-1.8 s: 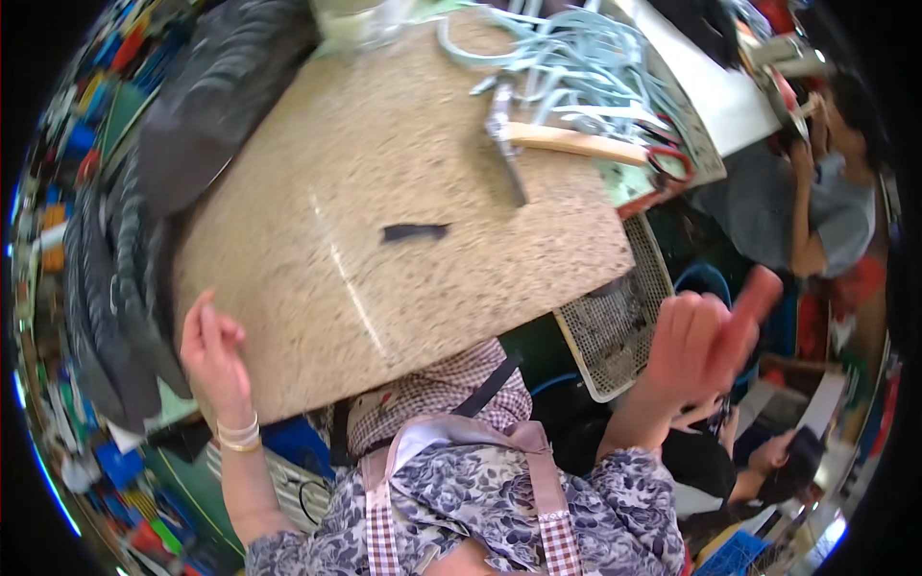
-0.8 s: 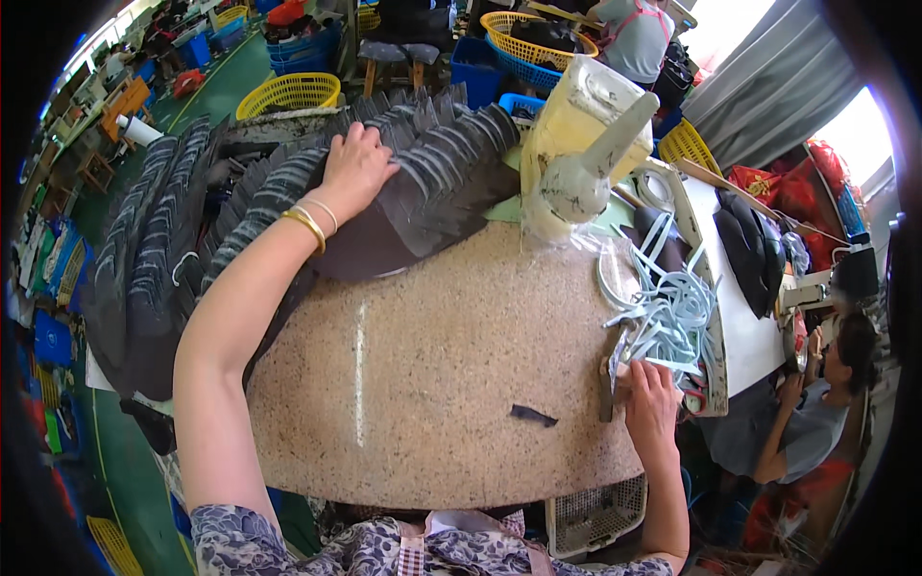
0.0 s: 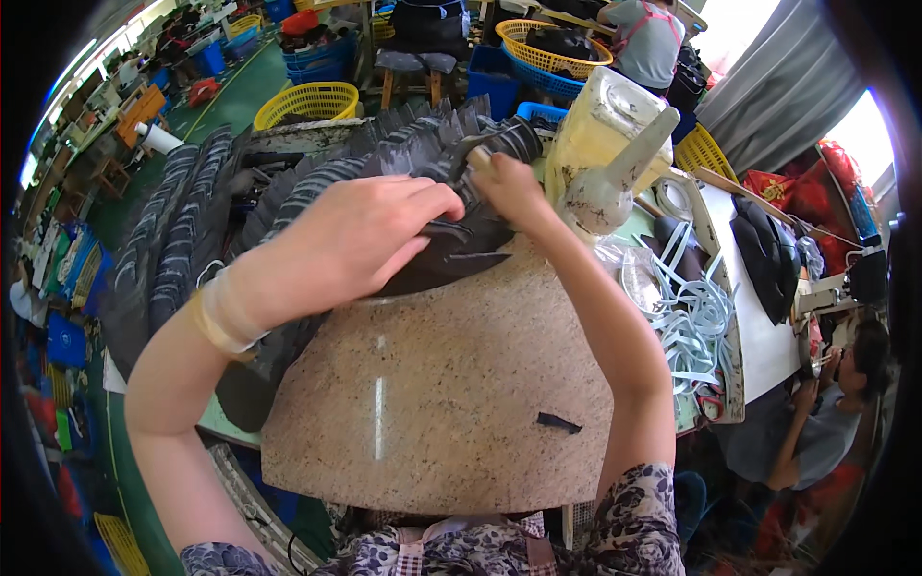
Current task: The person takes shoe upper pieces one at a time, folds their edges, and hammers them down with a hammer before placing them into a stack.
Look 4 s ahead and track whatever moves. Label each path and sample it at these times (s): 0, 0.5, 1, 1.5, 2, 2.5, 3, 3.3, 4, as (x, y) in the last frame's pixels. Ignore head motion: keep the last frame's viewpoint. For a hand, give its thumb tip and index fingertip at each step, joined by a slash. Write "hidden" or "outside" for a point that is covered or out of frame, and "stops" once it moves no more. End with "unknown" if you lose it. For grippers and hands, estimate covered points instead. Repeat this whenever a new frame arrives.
hammer with wooden handle: (484, 161) (609, 418) (534, 501) (540, 488) (523, 489) (511, 489) (583, 448) (542, 487) (511, 478)
dark brown shoe upper piece: (432, 259) (467, 497) (458, 500) (455, 496) (452, 496) (451, 504) (432, 499) stops
left hand: (424, 245)/(448, 220) (467, 466)/(498, 453) (457, 456)/(468, 443) (446, 462)/(462, 446) (432, 468)/(450, 453) (425, 476)/(438, 456) (456, 444)/(454, 439) (442, 455)/(450, 448) (423, 461)/(430, 451)
right hand: (470, 175)/(486, 170) (566, 439)/(581, 408) (521, 508)/(519, 479) (520, 495)/(518, 470) (497, 494)/(513, 468) (492, 483)/(504, 467) (534, 468)/(549, 445) (516, 491)/(522, 472) (491, 477)/(498, 459)

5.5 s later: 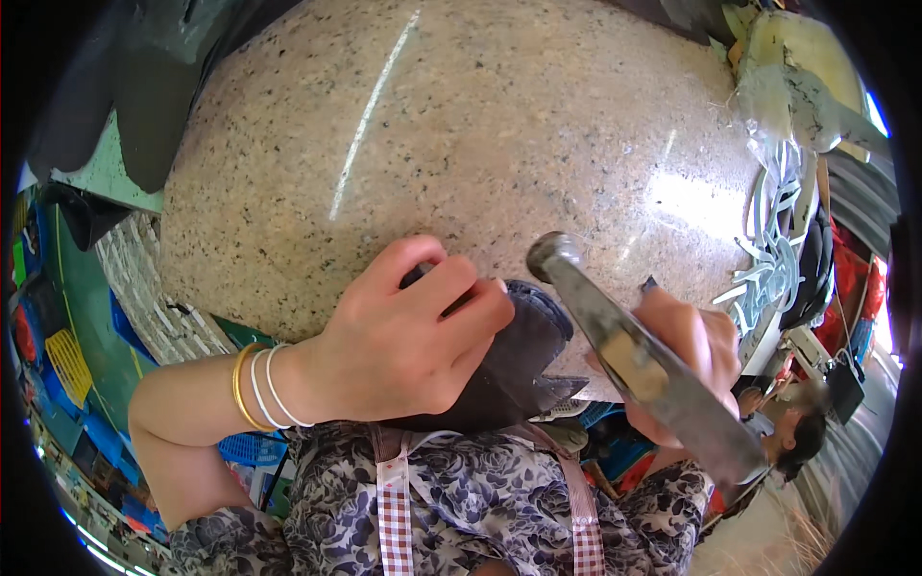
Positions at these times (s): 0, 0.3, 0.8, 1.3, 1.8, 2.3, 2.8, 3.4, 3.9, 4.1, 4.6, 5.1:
hammer with wooden handle: (638, 360) (655, 348) (802, 295) hidden hidden hidden hidden outside (582, 408) (564, 398) (588, 392) (577, 397)
dark brown shoe upper piece: (501, 363) (494, 362) (699, 113) (687, 79) stops
dark brown shoe upper piece: (156, 115) (156, 115) (156, 115) (156, 115) (169, 75) (172, 74) (170, 69) (141, 551) (453, 359) (446, 357) (460, 371) (453, 364)
left hand: (475, 325)/(487, 302) (464, 339)/(476, 305) (694, 135)/(712, 91) outside outside outside outside unknown
right hand: (579, 344)/(622, 335) (591, 327)/(624, 314) (785, 285)/(786, 262) outside outside outside outside (164, 66)/(263, 49) (546, 404)/(566, 384) (540, 399)/(554, 379) (550, 403)/(567, 362) (538, 397)/(564, 374)

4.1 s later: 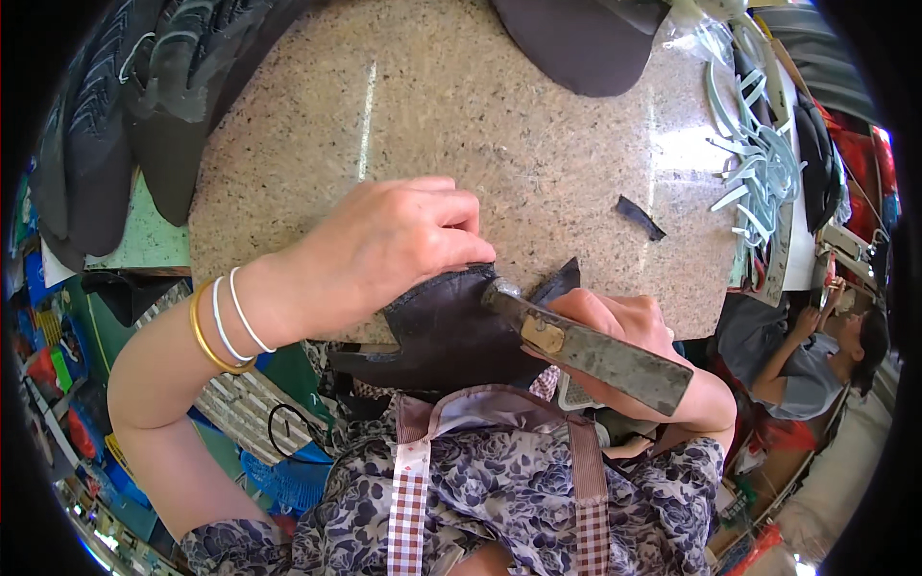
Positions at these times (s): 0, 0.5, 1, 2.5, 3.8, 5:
hammer with wooden handle: (573, 343) (588, 324) (579, 334) (588, 308) (524, 313) (516, 311)
dark brown shoe upper piece: (454, 334) (472, 344) (462, 336) (438, 329) (454, 342) (484, 337)
left hand: (453, 263)/(483, 251) (449, 289)/(477, 269) (425, 292)/(462, 260) (428, 262)/(440, 246) (403, 303)/(407, 269) (420, 325)/(416, 301)
right hand: (552, 351)/(555, 324) (556, 348)/(555, 299) (542, 345)/(559, 314) (548, 324)/(566, 291) (505, 320)/(506, 280) (498, 300)/(499, 268)

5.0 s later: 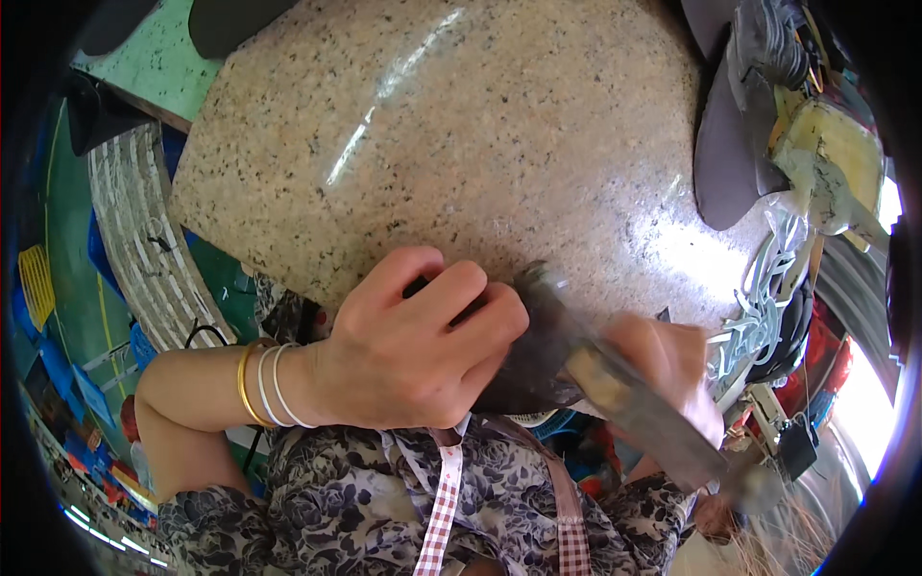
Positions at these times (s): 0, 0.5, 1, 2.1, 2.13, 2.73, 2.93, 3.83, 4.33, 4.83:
hammer with wooden handle: (612, 382) (618, 377) (814, 406) outside outside outside (806, 100) (572, 409) (588, 389) (610, 380)
dark brown shoe upper piece: (521, 367) (508, 358) (650, 354) (708, 186) stops
dark brown shoe upper piece: (238, 22) (238, 22) (238, 22) outside outside hidden (403, 360) (410, 321) (408, 339) (429, 339)
left hand: (478, 335)/(496, 315) (453, 364)/(500, 342) (669, 343)/(694, 316) unknown
right hand: (593, 362)/(620, 343) (583, 376)/(609, 352) (815, 409)/(800, 386) outside outside outside (720, 73)/(714, 59) (545, 422)/(573, 381) (550, 390)/(586, 367) (588, 375)/(617, 358)

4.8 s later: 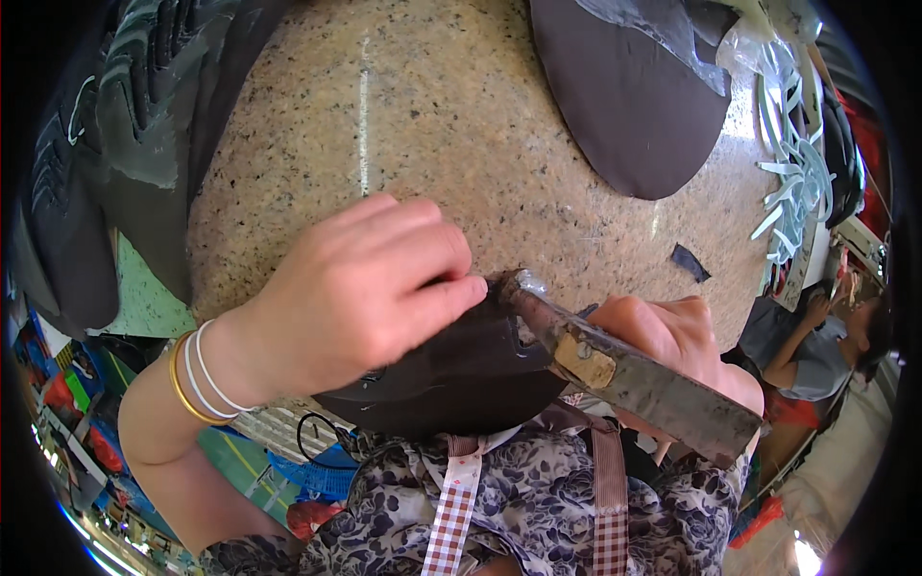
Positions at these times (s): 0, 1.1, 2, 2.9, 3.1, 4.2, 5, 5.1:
hammer with wooden handle: (605, 367) (548, 363) (516, 362) (502, 386) (523, 373) (552, 280) (726, 317) (772, 319)
dark brown shoe upper piece: (454, 372) (420, 387) (421, 391) (454, 395) (454, 392) (451, 360) (443, 389) (460, 410)
left hand: (441, 309)/(468, 286) (385, 328)/(376, 308) (363, 353)/(353, 325) (394, 368)/(375, 347) (397, 367)/(378, 349) (420, 349)/(407, 330) (418, 342)/(390, 319) (435, 416)/(427, 379)
right hand: (581, 370)/(604, 342) (526, 373)/(535, 341) (479, 369)/(487, 351) (471, 363)/(467, 338) (487, 355)/(494, 342) (511, 292)/(512, 279) (646, 311)/(671, 289) (702, 315)/(726, 293)

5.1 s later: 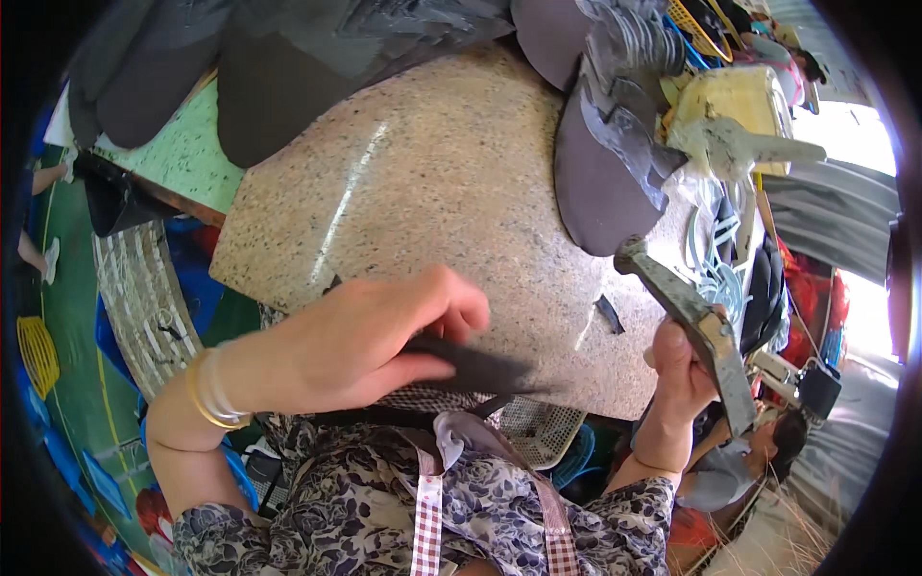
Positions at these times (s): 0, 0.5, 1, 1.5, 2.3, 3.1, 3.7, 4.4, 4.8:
hammer with wooden handle: (691, 328) (549, 373) (551, 339) (551, 341) (577, 322) (605, 297) (755, 328) (654, 68) (659, 68)
dark brown shoe upper piece: (461, 367) (413, 357) (425, 373) (434, 375) (452, 369) (455, 364) (544, 281) (579, 204) (579, 204)
left hand: (440, 366)/(466, 311) (440, 300)/(491, 233) (441, 272)/(459, 254) (436, 284)/(455, 259) (441, 310)/(455, 280) (432, 329)/(444, 300) (620, 254)/(654, 233) (599, 47)/(625, 34) (599, 39)/(629, 40)
right hand: (644, 326)/(659, 317) (536, 363)/(549, 343) (527, 342)/(546, 321) (528, 342)/(545, 321) (522, 315)/(552, 282) (540, 310)/(564, 288) (742, 321)/(740, 310) (636, 62)/(636, 78) (637, 59)/(637, 69)

